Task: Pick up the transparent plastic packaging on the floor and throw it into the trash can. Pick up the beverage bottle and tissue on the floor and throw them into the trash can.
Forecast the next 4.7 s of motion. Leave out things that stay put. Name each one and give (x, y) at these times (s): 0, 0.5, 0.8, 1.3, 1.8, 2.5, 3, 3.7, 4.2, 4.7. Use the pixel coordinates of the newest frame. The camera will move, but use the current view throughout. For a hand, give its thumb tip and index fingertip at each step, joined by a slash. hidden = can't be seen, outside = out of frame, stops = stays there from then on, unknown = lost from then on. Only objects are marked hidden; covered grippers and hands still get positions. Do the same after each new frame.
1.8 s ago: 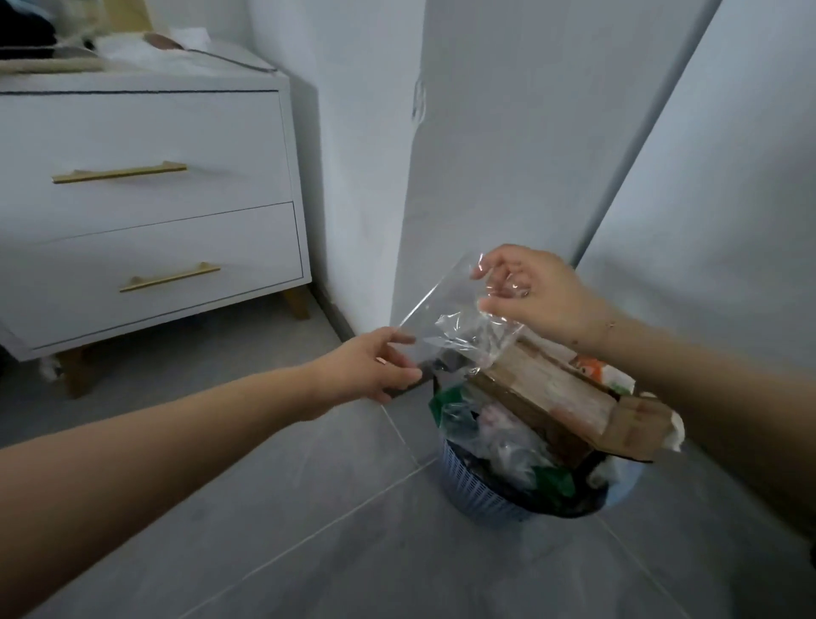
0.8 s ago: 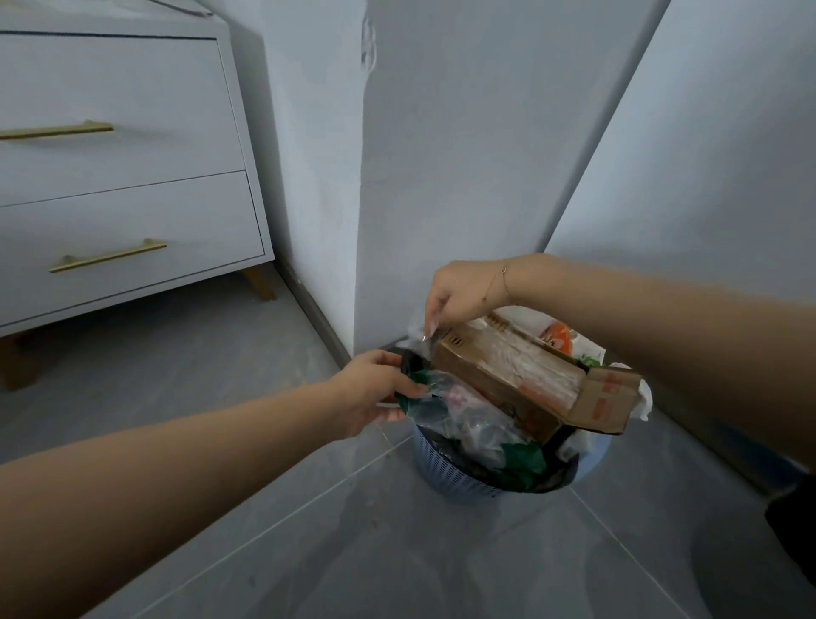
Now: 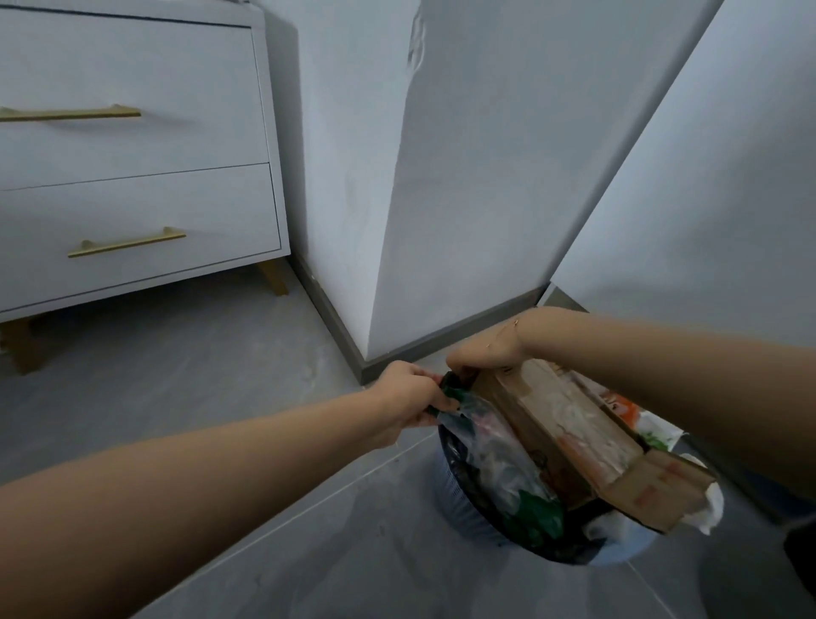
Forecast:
transparent plastic packaging: (455, 358) (468, 371) hidden hidden hidden hidden hidden hidden hidden (472, 339)
red watermelon drink bottle: hidden hidden hidden outside outside outside outside outside outside (86, 449)
crumpled white tissue: outside outside outside outside outside outside outside outside (35, 493) (178, 435)
left hand: (454, 411)/(458, 391) (455, 405)/(459, 387) (388, 368)/(385, 346) outside outside outside outside outside outside (160, 475)/(106, 389)
right hand: (456, 367)/(474, 370) (473, 354)/(506, 373) (416, 333)/(397, 292) outside outside outside outside outside (4, 436)/(30, 435) (135, 367)/(141, 359)

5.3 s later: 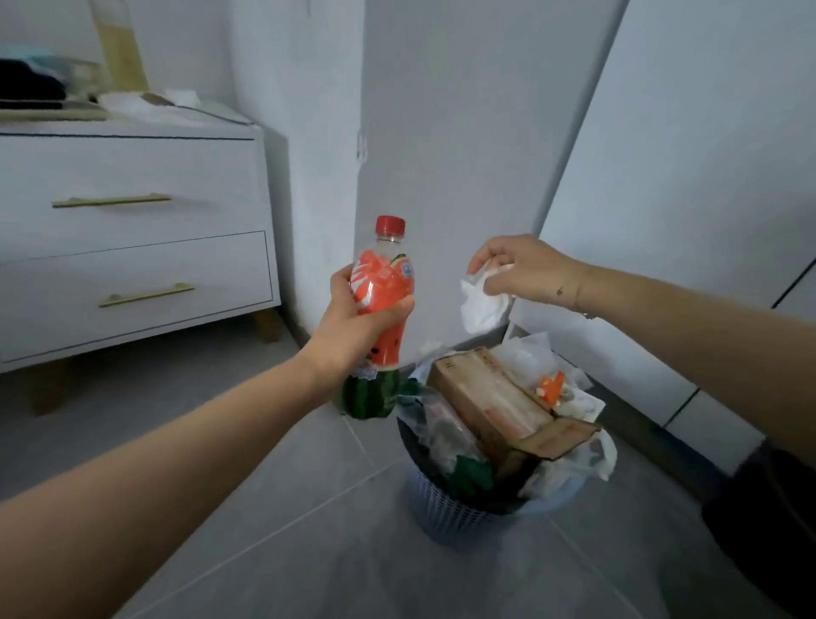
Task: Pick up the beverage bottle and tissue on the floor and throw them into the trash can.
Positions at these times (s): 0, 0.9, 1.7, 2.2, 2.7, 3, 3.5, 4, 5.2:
red watermelon drink bottle: (379, 319) (484, 351) outside outside outside outside outside stops
crumpled white tissue: (483, 304) (513, 372) stops
left hand: (410, 296)/(364, 262) (526, 353)/(494, 289) outside/(775, 441) (771, 524)/(777, 457) (772, 526)/(790, 465) (777, 528)/(790, 467) (774, 532)/(791, 465) (776, 532)/(792, 466) (697, 484)/(694, 443)
right hand: (486, 286)/(470, 278) (571, 298)/(557, 301) outside outside outside outside outside outside outside/(814, 480)

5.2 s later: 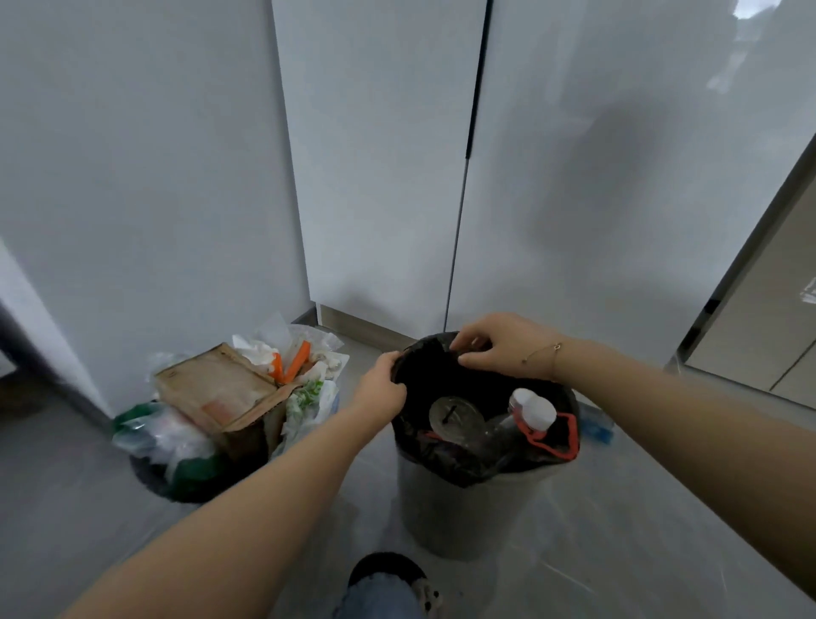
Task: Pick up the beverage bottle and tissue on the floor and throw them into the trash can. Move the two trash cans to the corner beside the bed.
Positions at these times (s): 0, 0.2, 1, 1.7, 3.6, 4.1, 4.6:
transparent plastic packaging: (162, 362) (162, 362) (162, 362) (162, 362) hidden hidden outside
red watermelon drink bottle: (430, 440) hidden hidden hidden (421, 413) (718, 471) hidden
blue slotted trash can: (232, 428) (232, 428) (232, 428) (232, 428) hidden hidden outside
gray trash can with black liner: (478, 440) (478, 440) (478, 440) (478, 440) (502, 411) outside hidden
left hand: (396, 387)/(400, 355) (348, 345)/(361, 340) (142, 312)/(155, 297) (129, 296)/(151, 295) unknown
right hand: (458, 357)/(449, 351) (386, 335)/(379, 333) (179, 331)/(174, 330) (258, 270)/(246, 259) (507, 485)/(508, 497) unknown

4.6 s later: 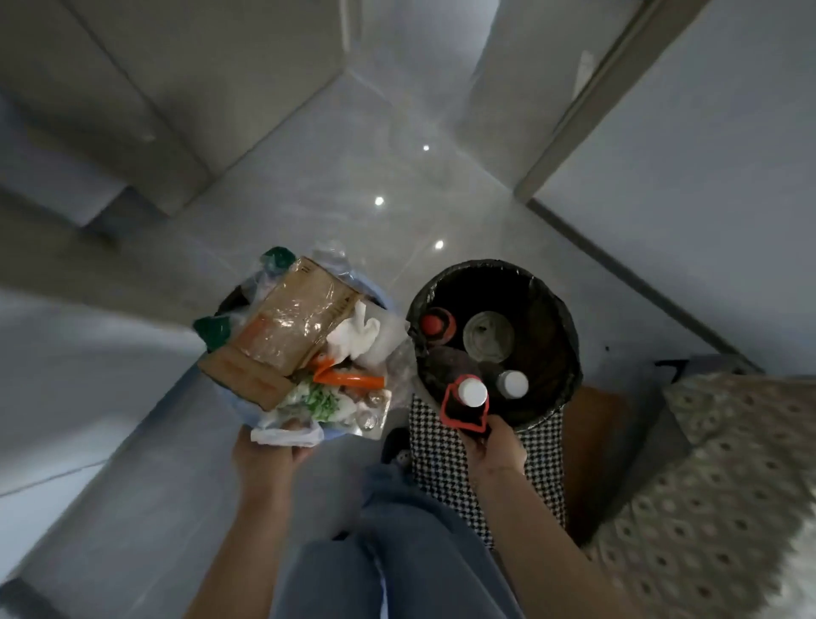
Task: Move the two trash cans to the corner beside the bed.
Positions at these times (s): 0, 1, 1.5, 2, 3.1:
transparent plastic packaging: (331, 259) (742, 222) (736, 275) (662, 276) (639, 308)
red watermelon drink bottle: (436, 325) (718, 303) (733, 312) (684, 304) (688, 295)
crumpled white tissue: (353, 336) (699, 244) (699, 276) (632, 285) (608, 286)
blue slotted trash can: (309, 351) (676, 218) (698, 249) (638, 261) (617, 273)
gray trash can with black liner: (492, 345) (739, 347) (754, 347) (697, 332) (700, 326)
left hand: (301, 404)/(301, 407) (638, 214)/(633, 210) (668, 225)/(682, 223) (619, 246)/(624, 242) (601, 228)/(599, 241)
right hand: (476, 424)/(479, 417) (681, 356)/(680, 358) (710, 365)/(725, 366) (664, 342)/(661, 343) (604, 292)/(597, 312)

